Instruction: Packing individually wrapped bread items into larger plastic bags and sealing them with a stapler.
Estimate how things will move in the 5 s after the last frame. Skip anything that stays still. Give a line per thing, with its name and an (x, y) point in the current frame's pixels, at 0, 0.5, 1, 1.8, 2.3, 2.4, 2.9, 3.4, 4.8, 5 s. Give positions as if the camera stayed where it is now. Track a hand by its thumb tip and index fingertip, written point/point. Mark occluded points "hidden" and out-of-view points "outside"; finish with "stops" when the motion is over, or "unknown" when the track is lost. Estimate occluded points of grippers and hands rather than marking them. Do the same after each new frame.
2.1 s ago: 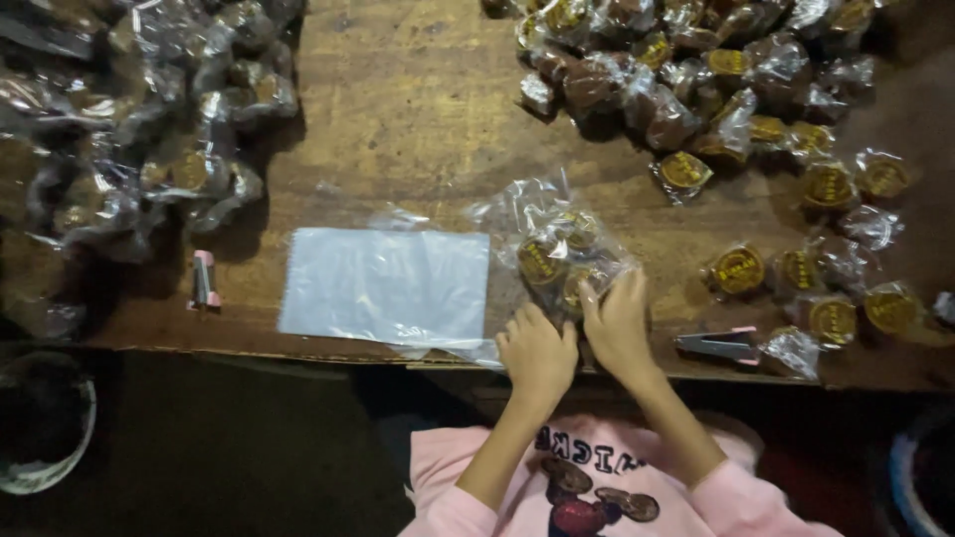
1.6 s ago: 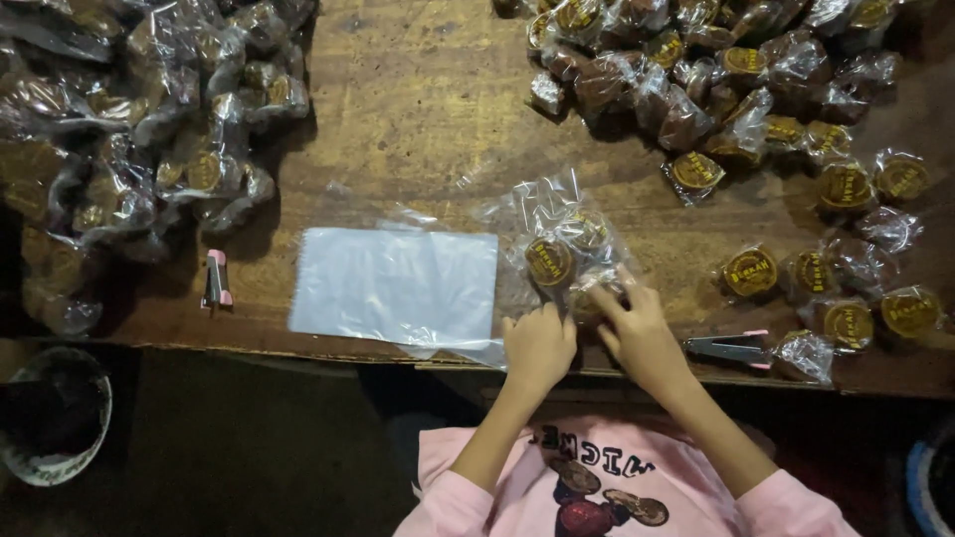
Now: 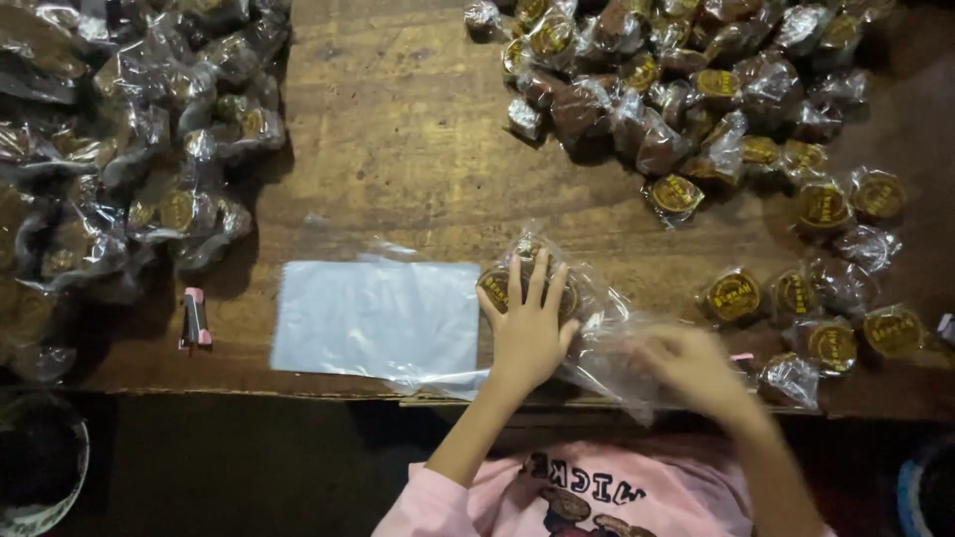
clear plastic bag of breads: (560, 310) (537, 282) (529, 280) (529, 280) (529, 280) (529, 280) (529, 280) (529, 280) (526, 290) (514, 290)
pink and metal stapler: (740, 362) (740, 362) (740, 362) (740, 362) (696, 374) (696, 368) (678, 365) (727, 317) (744, 285) (744, 285)
wrapped bread with gold label: (733, 295) (733, 295) (733, 295) (733, 295) (733, 295) (733, 295) (733, 295) (733, 295) (694, 357) (599, 373)
wrapped bread with gold label: hidden hidden (627, 315) (606, 395) (590, 390) (593, 393) (635, 408) (646, 402) hidden hidden
left hand: (573, 325)/(564, 270) (517, 285)/(540, 236) (623, 307)/(627, 296) (598, 379)/(600, 380) (576, 367)/(573, 361) (580, 372)/(581, 364) (629, 382)/(623, 379) (632, 377)/(639, 371) (579, 356)/(569, 339) (575, 350)/(574, 341)
right hand: (624, 346)/(619, 339) (714, 189)/(744, 172) (647, 302)/(651, 302) (618, 400)/(602, 356) (716, 388)/(721, 361) (717, 383)/(719, 352) (728, 348)/(668, 352) (748, 275)/(724, 314) (694, 363)/(694, 325) (585, 372)/(583, 328)

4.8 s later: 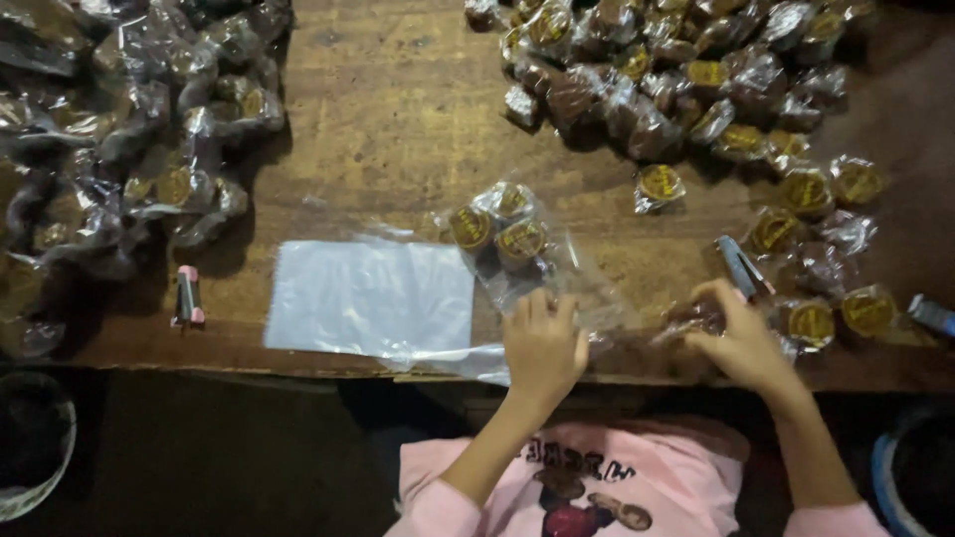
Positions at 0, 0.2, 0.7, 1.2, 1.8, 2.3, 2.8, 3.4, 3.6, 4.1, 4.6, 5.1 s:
clear plastic bag of breads: (530, 261) (519, 257) (526, 262) (530, 276) (526, 272) (527, 257) (528, 260) (532, 257) (542, 267) (556, 261) (557, 250) (554, 250)
wrapped bread with gold label: (692, 322) (605, 328) (547, 294) (532, 286) (531, 290) (525, 284) (525, 285) (515, 283) (526, 286) (553, 281) stops
wrapped bread with gold label: (658, 185) (658, 185) (658, 185) (658, 185) (658, 185) (657, 180) (628, 170) (671, 375) (602, 298) (596, 263) (585, 249) (585, 253)
left hand: (579, 329)/(570, 311) (576, 320)/(575, 311) (570, 345)/(566, 331) (585, 381)/(571, 388) (527, 281)/(529, 244) (525, 276)/(532, 248) (525, 276)/(534, 249) (596, 316)/(605, 280) (617, 318)/(630, 277) (655, 298)/(665, 269) (656, 300)/(671, 266) (660, 313)/(671, 277)
right hand: (691, 340)/(691, 304) (585, 344)/(583, 303) (545, 297)/(575, 268) (540, 311)/(527, 280) (547, 294)/(541, 257) (663, 172)/(693, 171) (621, 182)/(628, 139) (684, 372)/(640, 346) (617, 317)/(615, 298) (636, 279)/(627, 274) (618, 274)/(620, 264) (613, 281)/(623, 262)

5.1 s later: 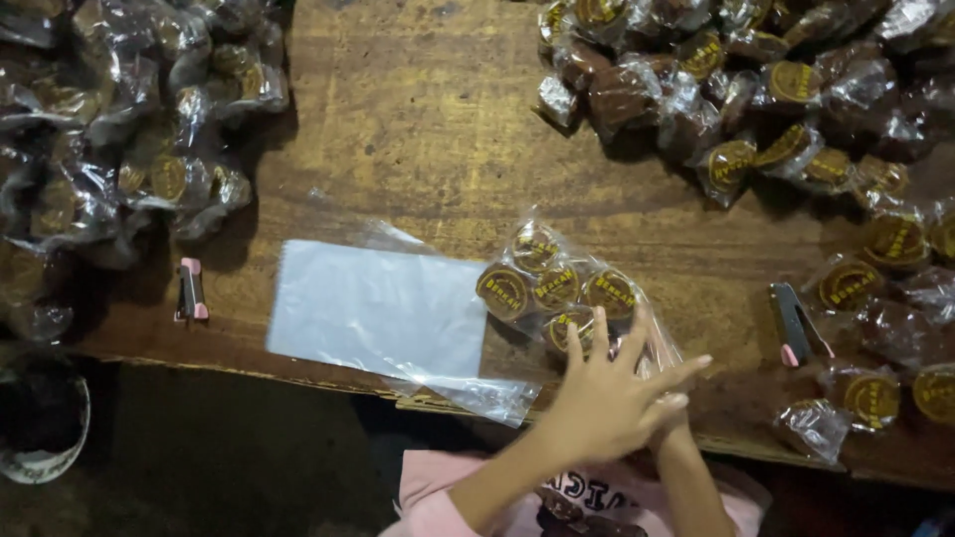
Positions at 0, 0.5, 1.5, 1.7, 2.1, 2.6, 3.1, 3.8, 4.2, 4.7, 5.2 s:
clear plastic bag of breads: (575, 301) (579, 306) (588, 423) (598, 436) (614, 441) (643, 431) (620, 429) (616, 371) (642, 387) (643, 395) (606, 363)
pink and metal stapler: (792, 324) (792, 324) (792, 324) (792, 324) (792, 324) (792, 324) (792, 324) (786, 318) (720, 315) (695, 301) (737, 336)
wrapped bread with gold label: (570, 331) hidden hidden hidden hidden hidden hidden (606, 363) hidden hidden hidden
left hand: (690, 403)/(709, 354) (595, 339)/(613, 306) (585, 377)/(598, 375) (648, 390)/(624, 372) (637, 454)/(620, 418) (639, 415)/(633, 373) (636, 393)/(628, 387) (613, 310)/(605, 300) (639, 313)/(632, 301) (640, 337)/(624, 316) (614, 371)/(549, 300)
right hand: (639, 328)/(653, 305) (624, 328)/(626, 290) (608, 413)/(596, 377) (598, 457)/(595, 427) (637, 446)/(632, 437) (672, 398)/(655, 405) (637, 422)/(648, 393) (769, 334)/(815, 318) (744, 231)/(707, 266) (674, 235)/(679, 286) (730, 255)/(723, 275)

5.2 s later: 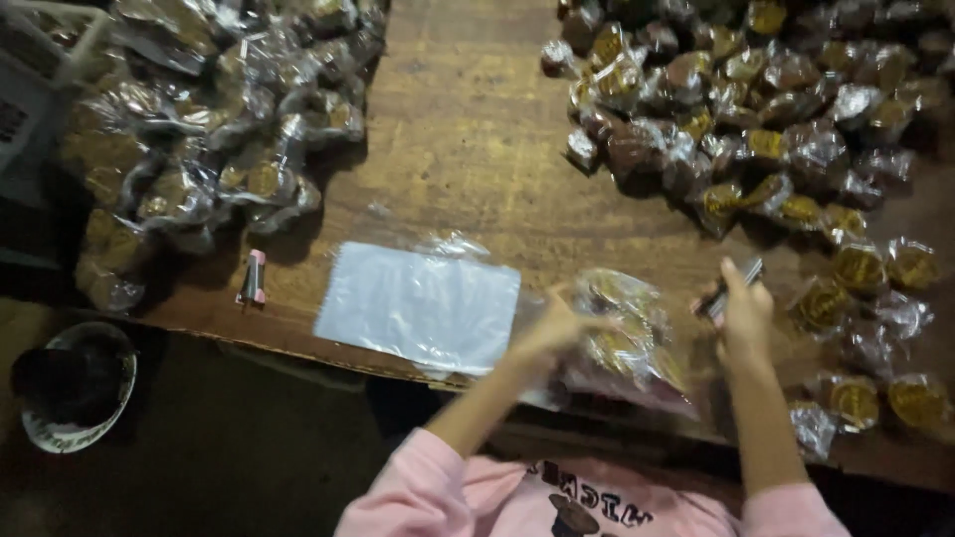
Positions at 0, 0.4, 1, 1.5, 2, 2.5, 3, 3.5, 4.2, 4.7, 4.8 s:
pink and metal stapler: (731, 292) (740, 332) (730, 346) stops
bunch of wrapped breads: hidden hidden hidden (542, 136) (605, 243) (623, 222) hidden hidden hidden hidden hidden
wrapped bread with gold label: hidden hidden hidden hidden hidden (677, 225) (650, 349) (640, 437) (590, 382) (585, 410) (587, 409)
left hand: (632, 335)/(575, 289) (362, 76)/(398, 45) (541, 129)/(508, 82) (527, 149)/(498, 115) (601, 267)/(575, 227) (594, 242)/(595, 202) (665, 359)/(650, 335) (638, 418)/(629, 418) (595, 340)/(595, 329) (614, 366)/(603, 363) (601, 356)/(601, 359)
right hand: (725, 262)/(720, 280) (725, 321)/(734, 343) (665, 157)/(675, 142) (570, 123)/(586, 110) (629, 249)/(634, 241) (705, 247)/(710, 242) (662, 361)/(675, 363) (621, 372)/(624, 375) (592, 386)/(589, 376) (586, 396)/(584, 392) (587, 404)/(583, 399)

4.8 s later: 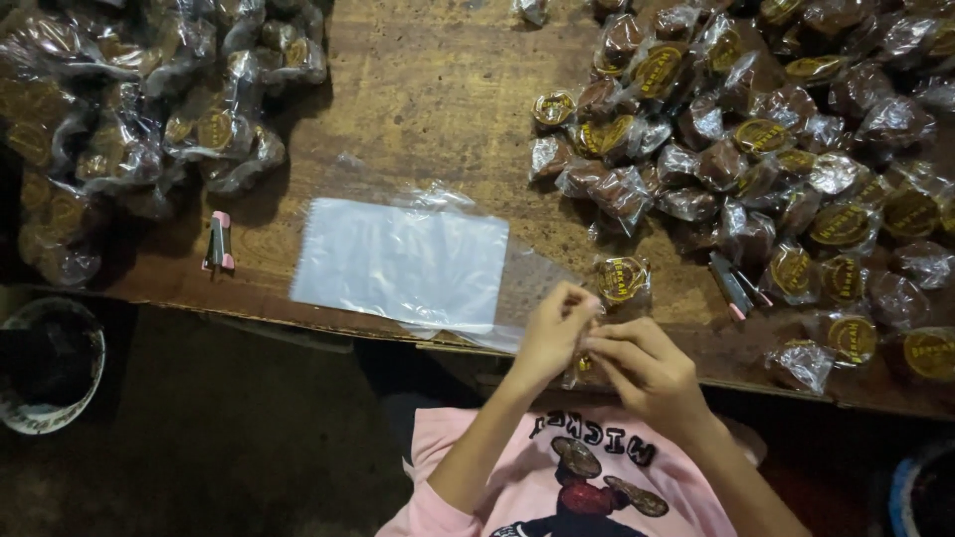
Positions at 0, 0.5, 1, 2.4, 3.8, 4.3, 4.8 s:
pink and metal stapler: (734, 285) (734, 285) hidden (767, 311) (684, 307) stops
wrapped bread with gold label: (588, 358) (614, 349) (615, 331) hidden hidden hidden hidden
wrapped bread with gold label: hidden hidden hidden (643, 134) (609, 341) (615, 347) (598, 339)
left hand: (601, 303)/(600, 307) (617, 337)/(608, 326) (619, 326)/(611, 318) (670, 122)/(653, 103) (626, 339)/(622, 321) (624, 336)/(622, 314) (590, 324)/(596, 315)
right hand: (588, 353)/(584, 349) (623, 327)/(623, 332) (693, 284)/(710, 280) (798, 279)/(774, 303) (629, 323)/(665, 302) (623, 314)/(617, 332) (676, 300)/(686, 286)

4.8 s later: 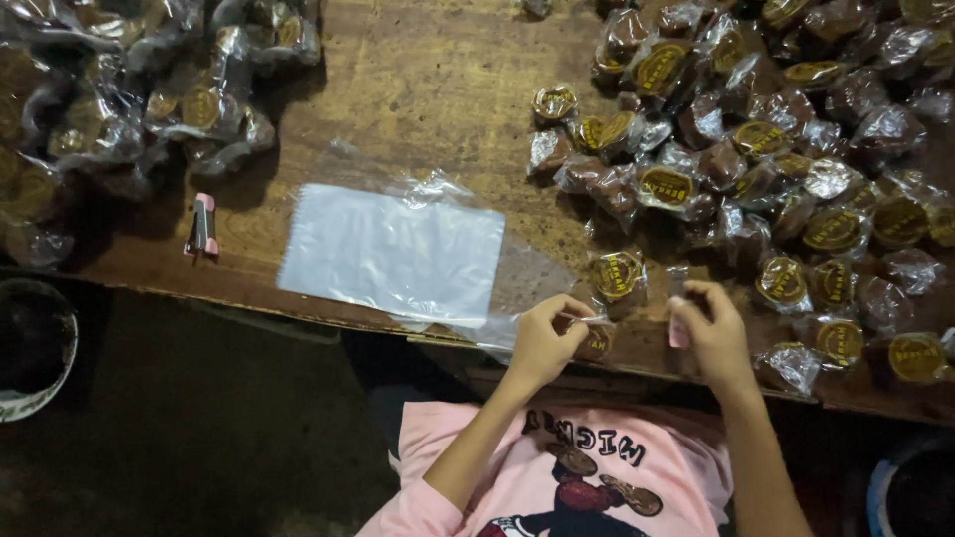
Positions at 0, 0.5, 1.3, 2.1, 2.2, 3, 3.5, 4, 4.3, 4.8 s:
pink and metal stapler: (677, 306) (644, 284) (698, 259) hidden hidden (736, 261) stops
wrapped bread with gold label: (616, 276) (616, 276) (616, 276) (620, 279) (609, 269) (604, 293) (586, 332) (560, 289) (544, 289) (521, 282)
wrapped bread with gold label: (595, 339) (595, 323) (633, 305) hidden hidden hidden hidden hidden hidden hidden
clear plastic bag: (525, 280) (525, 280) (525, 280) (513, 243) (512, 239) (529, 282) (526, 268) (539, 271) (531, 264) (528, 277)
left hand: (587, 323)/(594, 315) (588, 316)/(586, 308) (579, 318)/(580, 305) (559, 283)/(517, 293) (519, 287)/(511, 285) (524, 268)/(510, 277) (536, 298)/(530, 292) (568, 326)/(569, 319) (557, 326)/(557, 281) (532, 312)/(528, 272)
right hand: (673, 302)/(683, 288) (611, 266)/(626, 266) (739, 223)/(702, 251) (600, 292)/(637, 253) (576, 292)/(606, 253) (613, 321)/(601, 260) (601, 346)/(567, 308) (553, 289)/(573, 260) (579, 306)/(580, 322) (570, 250)/(581, 224)

